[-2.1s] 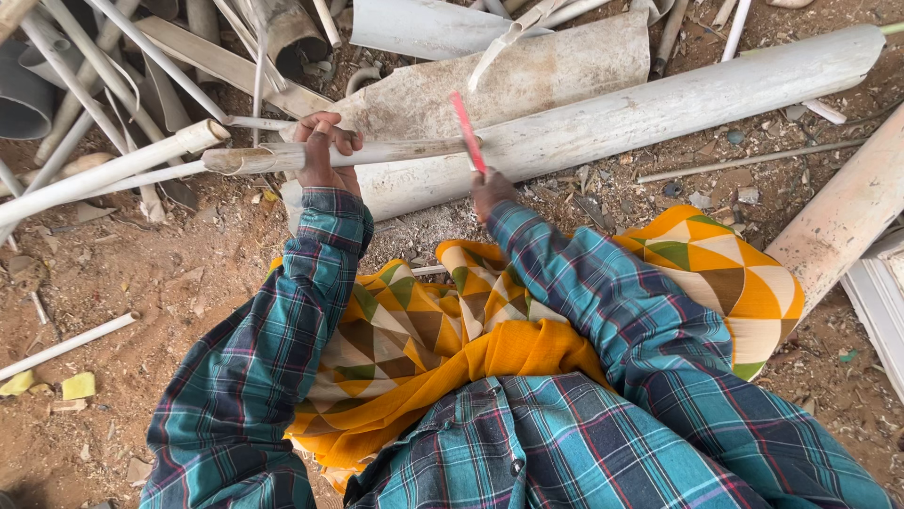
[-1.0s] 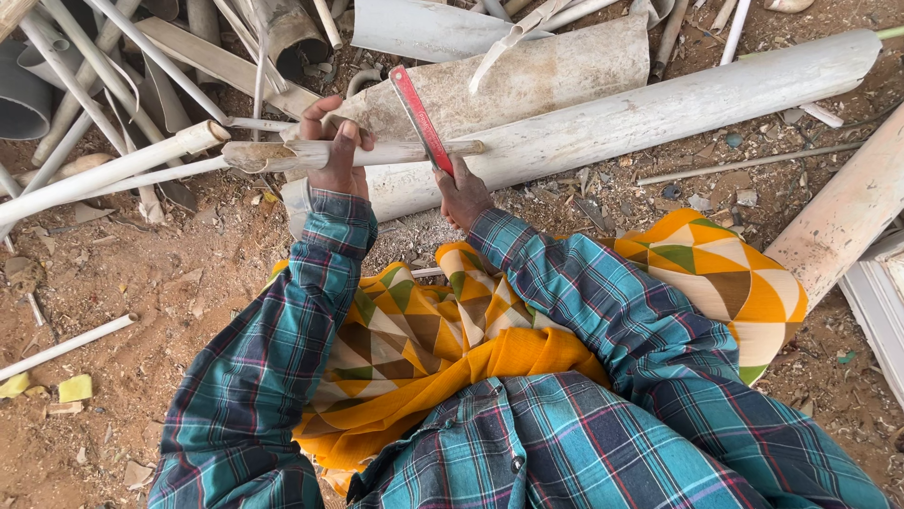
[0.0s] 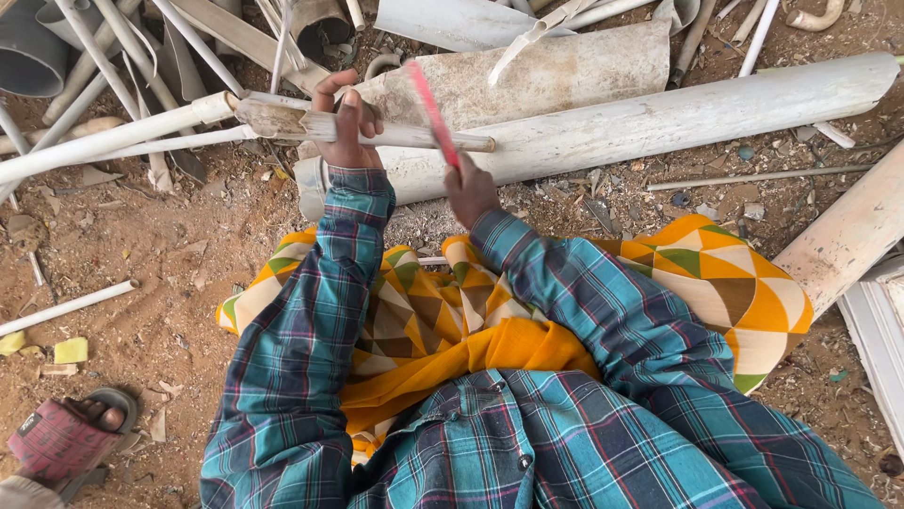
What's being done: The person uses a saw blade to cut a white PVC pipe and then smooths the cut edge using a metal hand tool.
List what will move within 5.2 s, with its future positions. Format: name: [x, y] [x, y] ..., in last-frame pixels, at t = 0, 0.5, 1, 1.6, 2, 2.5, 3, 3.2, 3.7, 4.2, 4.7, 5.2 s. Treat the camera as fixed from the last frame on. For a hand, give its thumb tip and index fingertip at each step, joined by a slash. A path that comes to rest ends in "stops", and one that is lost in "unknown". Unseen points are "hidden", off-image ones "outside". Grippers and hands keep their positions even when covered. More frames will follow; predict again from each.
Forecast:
red saw blade: [434, 116] [476, 126] [481, 137] [417, 125] [420, 124] [473, 134] [490, 140] [418, 128] [451, 132] [488, 138] [486, 133] [451, 131]
left hand: [352, 95]/[350, 80] [339, 105]/[335, 86] [350, 101]/[344, 87] [340, 102]/[334, 94] [327, 99]/[324, 98] [329, 95]/[324, 97] [335, 98]/[328, 97] [338, 100]/[332, 97] [332, 100]/[323, 97] [330, 95]/[322, 95] [331, 87]/[324, 88] [337, 89]/[331, 88]
right hand: [451, 167]/[455, 155] [477, 160]/[481, 157] [481, 172]/[482, 170] [446, 175]/[449, 164] [451, 176]/[452, 171] [475, 170]/[480, 169] [488, 173]/[489, 174] [442, 181]/[443, 177] [460, 175]/[461, 175] [487, 171]/[488, 172] [485, 166]/[486, 173] [461, 180]/[465, 171]

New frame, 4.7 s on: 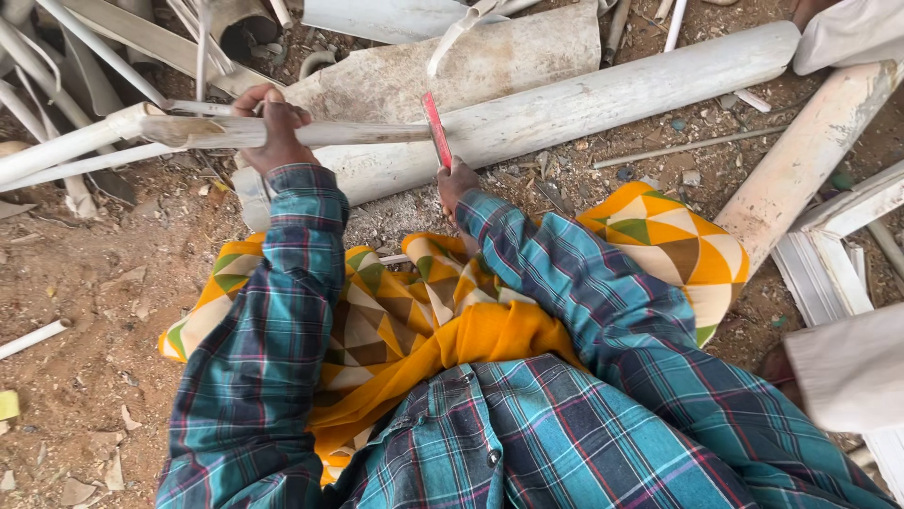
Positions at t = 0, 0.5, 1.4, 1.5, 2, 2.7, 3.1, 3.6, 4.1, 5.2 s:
narrow white PVC pipe piece: [292, 133] [302, 135] [303, 133] [296, 133] [294, 136] [313, 146] [293, 143] [293, 151] [280, 154] [290, 156]
red saw blade: [438, 131] [403, 131] [385, 132] [405, 131] [444, 138] [384, 132] [405, 157] [407, 134] [419, 139] [404, 142]
left hand: [273, 92]/[265, 92] [280, 93]/[273, 93] [294, 92]/[288, 90] [277, 91]/[265, 90] [279, 104]/[261, 100] [307, 119]/[295, 109] [293, 113]/[282, 108] [265, 117]/[266, 118] [257, 116]/[254, 116] [256, 124]/[247, 122]
right hand: [440, 164]/[442, 171] [417, 180]/[421, 171] [409, 178]/[411, 176] [419, 176]/[421, 172] [444, 176]/[447, 170] [412, 176]/[418, 168] [419, 186]/[423, 179] [419, 174]/[420, 173] [422, 172]/[426, 171] [413, 182]/[418, 177]

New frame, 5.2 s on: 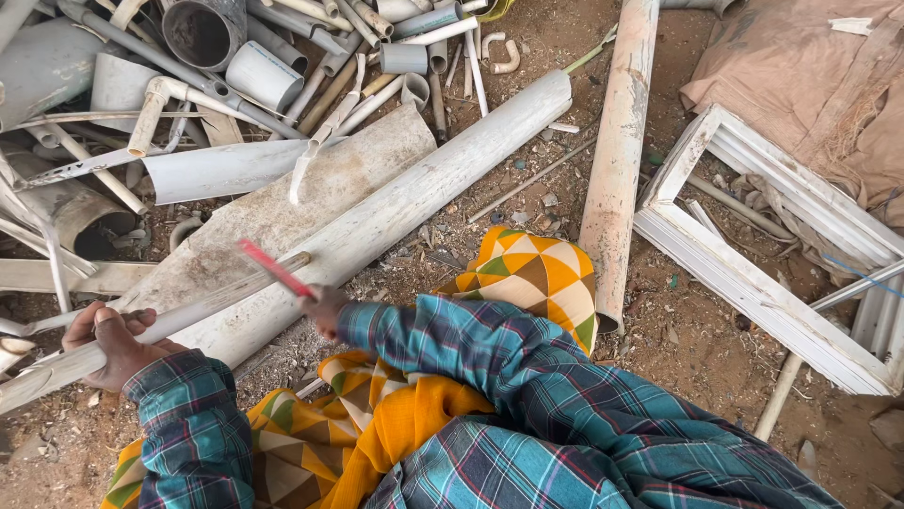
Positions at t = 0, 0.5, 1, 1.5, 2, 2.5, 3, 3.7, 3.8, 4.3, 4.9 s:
narrow white PVC pipe piece: [155, 328] [145, 325] [137, 318] [129, 341] [134, 336] [125, 334] [133, 324] [134, 322] [140, 320] [143, 320] [147, 306]
red saw blade: [277, 269] [303, 262] [296, 266] [303, 274] [279, 276] [252, 285] [235, 281] [287, 263] [233, 288] [236, 290] [297, 258]
left hand: [107, 312]/[96, 314] [103, 310]/[91, 310] [89, 303]/[79, 298] [84, 322]/[73, 322] [98, 316]/[85, 316] [100, 304]/[90, 301] [86, 302]/[78, 304] [83, 302]/[77, 306] [86, 300]/[80, 304] [104, 299]/[88, 300] [132, 286]/[117, 274]
right hand: [298, 301]/[304, 293] [317, 287]/[323, 285] [307, 293]/[313, 289] [314, 296]/[320, 293] [298, 306]/[304, 303] [286, 319]/[290, 321] [282, 313]/[287, 303] [300, 292]/[306, 287] [274, 320]/[276, 314] [277, 328]/[282, 318] [309, 281]/[318, 280]

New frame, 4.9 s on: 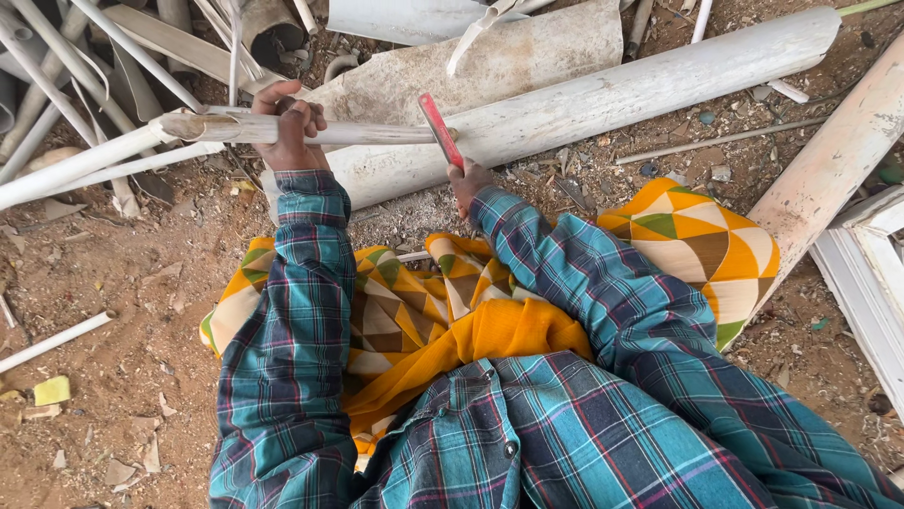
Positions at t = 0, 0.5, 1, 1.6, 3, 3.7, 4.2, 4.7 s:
narrow white PVC pipe piece: [309, 131] [315, 132] [316, 138] [320, 131] [352, 139] [322, 133] [328, 137] [329, 192]
red saw blade: [442, 133] [441, 132] [417, 133] [380, 132] [398, 125] [446, 130] [445, 132] [465, 97]
left hand: [302, 107]/[293, 90] [307, 106]/[298, 91] [304, 98]/[294, 93] [316, 98]/[309, 91] [340, 100]/[335, 92] [291, 95]/[286, 90] [300, 101]/[293, 96] unknown
right hand: [447, 162]/[453, 163] [447, 162]/[452, 162] [432, 171]/[437, 166] [412, 182]/[413, 170] [425, 175]/[426, 180] [450, 158]/[451, 160] [453, 170]/[455, 171] [503, 141]/[512, 134]

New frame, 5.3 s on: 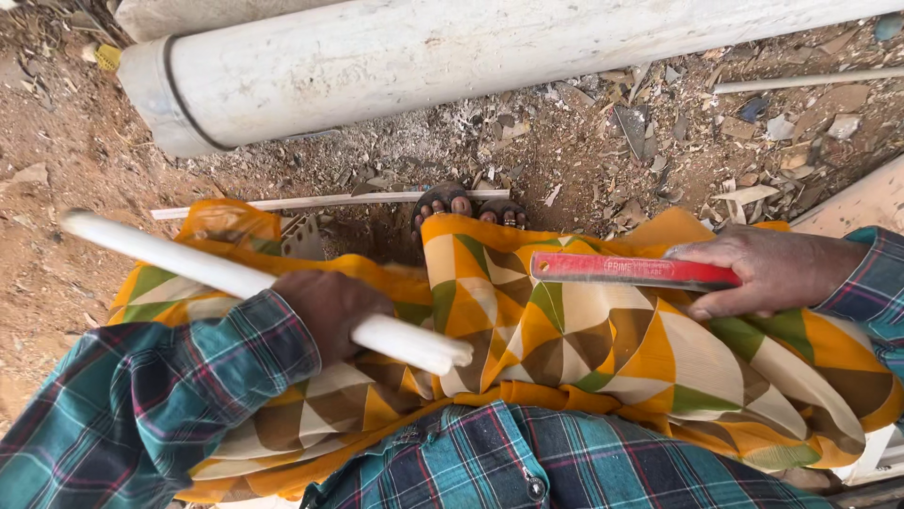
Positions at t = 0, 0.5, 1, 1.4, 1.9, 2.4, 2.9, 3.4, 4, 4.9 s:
narrow white PVC pipe piece: [268, 290] [245, 118] [61, 105] [202, 44] outside outside outside outside outside [267, 193]
red saw blade: [636, 270] [745, 99] outside outside outside outside outside [596, 0] outside [472, 13]
beige hollow plastic profile block: hidden hidden hidden hidden hidden [254, 231] [289, 277] [283, 312] [302, 389] hidden
left hand: [371, 330]/[392, 306] [340, 82]/[319, 43] outside outside [150, 290]/[74, 231] [299, 269]/[258, 246] [268, 278]/[242, 264] [291, 303]/[270, 284] [305, 331]/[302, 328] [40, 112]/outside
right hand: [688, 311]/[666, 265] [780, 170]/[812, 155] [827, 74]/[879, 77] outside [486, 28]/outside [530, 14]/outside [522, 25]/outside [511, 78]/outside [508, 121]/[535, 53] [468, 122]/[484, 98]

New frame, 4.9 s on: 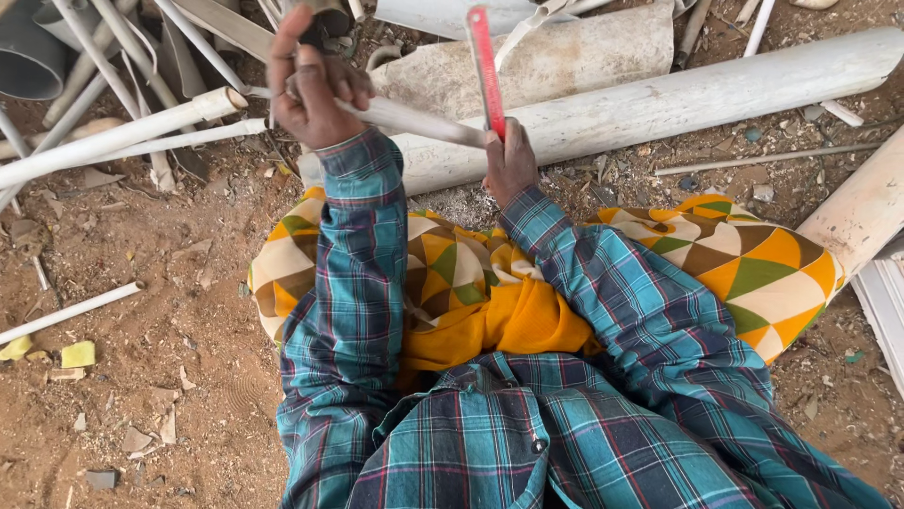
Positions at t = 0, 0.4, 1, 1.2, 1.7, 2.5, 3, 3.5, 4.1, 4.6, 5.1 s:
narrow white PVC pipe piece: [381, 112] [378, 103] [370, 109] [362, 109] [361, 101] [317, 119] [304, 101] [293, 85] [306, 84] [328, 95] [385, 100]
red saw blade: [486, 73] [481, 106] [469, 114] [481, 117] [454, 110] [503, 317] [450, 113] [541, 118] [574, 94] [514, 99] [448, 104]
left hand: [306, 53]/[308, 24] [249, 58]/[253, 31] [226, 67]/[230, 50] [271, 48]/[269, 42] [286, 48]/[277, 41] [213, 154]/[237, 145] unknown
right hand: [484, 135]/[493, 125] [485, 151]/[490, 133] [481, 163]/[488, 139] [484, 166]/[492, 139] [472, 169]/[481, 137] [505, 330]/[506, 323] [570, 121]/[573, 117] [570, 168]/[561, 158] [583, 148]/[584, 149] [560, 214]/[541, 214] [472, 162]/[469, 142]

